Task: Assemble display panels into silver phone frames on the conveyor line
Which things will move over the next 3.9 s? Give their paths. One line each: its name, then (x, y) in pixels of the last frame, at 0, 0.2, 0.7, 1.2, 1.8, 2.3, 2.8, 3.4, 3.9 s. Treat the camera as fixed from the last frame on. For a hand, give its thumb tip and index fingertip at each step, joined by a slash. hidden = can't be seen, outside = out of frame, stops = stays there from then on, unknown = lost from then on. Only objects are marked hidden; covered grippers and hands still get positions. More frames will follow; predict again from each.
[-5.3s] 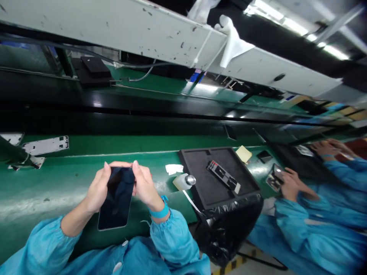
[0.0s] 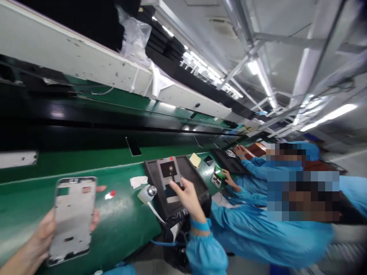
silver phone frame: hidden (81, 237) (67, 237) (81, 228) (21, 219) (43, 229) (33, 195) (37, 201) (30, 206)
black display panel: (170, 180) (109, 191) (67, 197) (84, 192) (62, 186) (80, 189) (115, 193) (78, 220) (75, 222)
right hand: (167, 180)/(167, 184) (114, 203)/(112, 203) (88, 193)/(79, 181) (90, 183)/(93, 189) (109, 196)/(114, 199) unknown

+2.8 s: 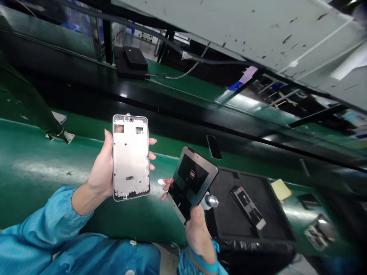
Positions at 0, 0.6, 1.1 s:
silver phone frame: (131, 157) (135, 164) (141, 169)
black display panel: (191, 186) (164, 197) (161, 197)
left hand: (107, 127)/(153, 137) (116, 128)/(134, 115) (132, 157)/(136, 113)
right hand: (193, 204)/(169, 183) (161, 237)/(167, 188) (155, 234)/(165, 188)

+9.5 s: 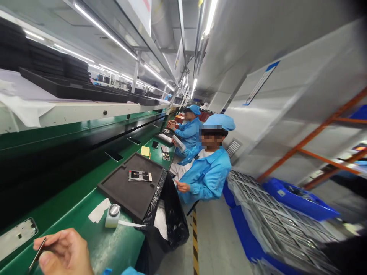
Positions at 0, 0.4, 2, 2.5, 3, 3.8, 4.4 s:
black display panel: (37, 256) outside (87, 243) outside (38, 272) outside outside
right hand: outside/(47, 247) (30, 263)/(45, 265) outside/(50, 265) outside outside outside/(14, 267) outside

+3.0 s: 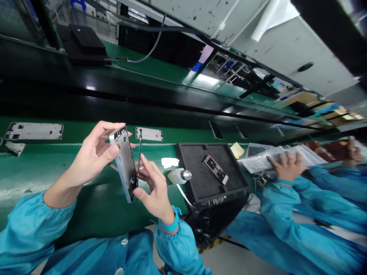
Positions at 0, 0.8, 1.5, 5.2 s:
silver phone frame: (124, 164) (119, 175) (129, 195) (167, 120)
black display panel: (139, 159) (119, 175) (129, 195) (167, 120)
black display panel: (216, 170) (216, 170) (216, 170) (241, 162)
left hand: (122, 147)/(125, 128) (114, 137)/(134, 143) (142, 172)/(148, 161) unknown
right hand: (132, 193)/(137, 154) (139, 175)/(138, 147) (158, 183)/(135, 186) (233, 162)/(234, 163)

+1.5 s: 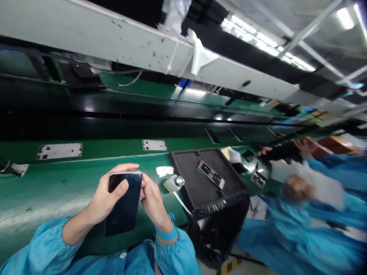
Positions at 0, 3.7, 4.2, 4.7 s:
silver phone frame: (123, 202) (162, 134) stops
black display panel: (123, 202) (162, 134) stops
black display panel: (211, 174) (230, 165) (196, 165) (145, 165)
right hand: (144, 186)/(128, 193) (223, 166)/(225, 168) unknown

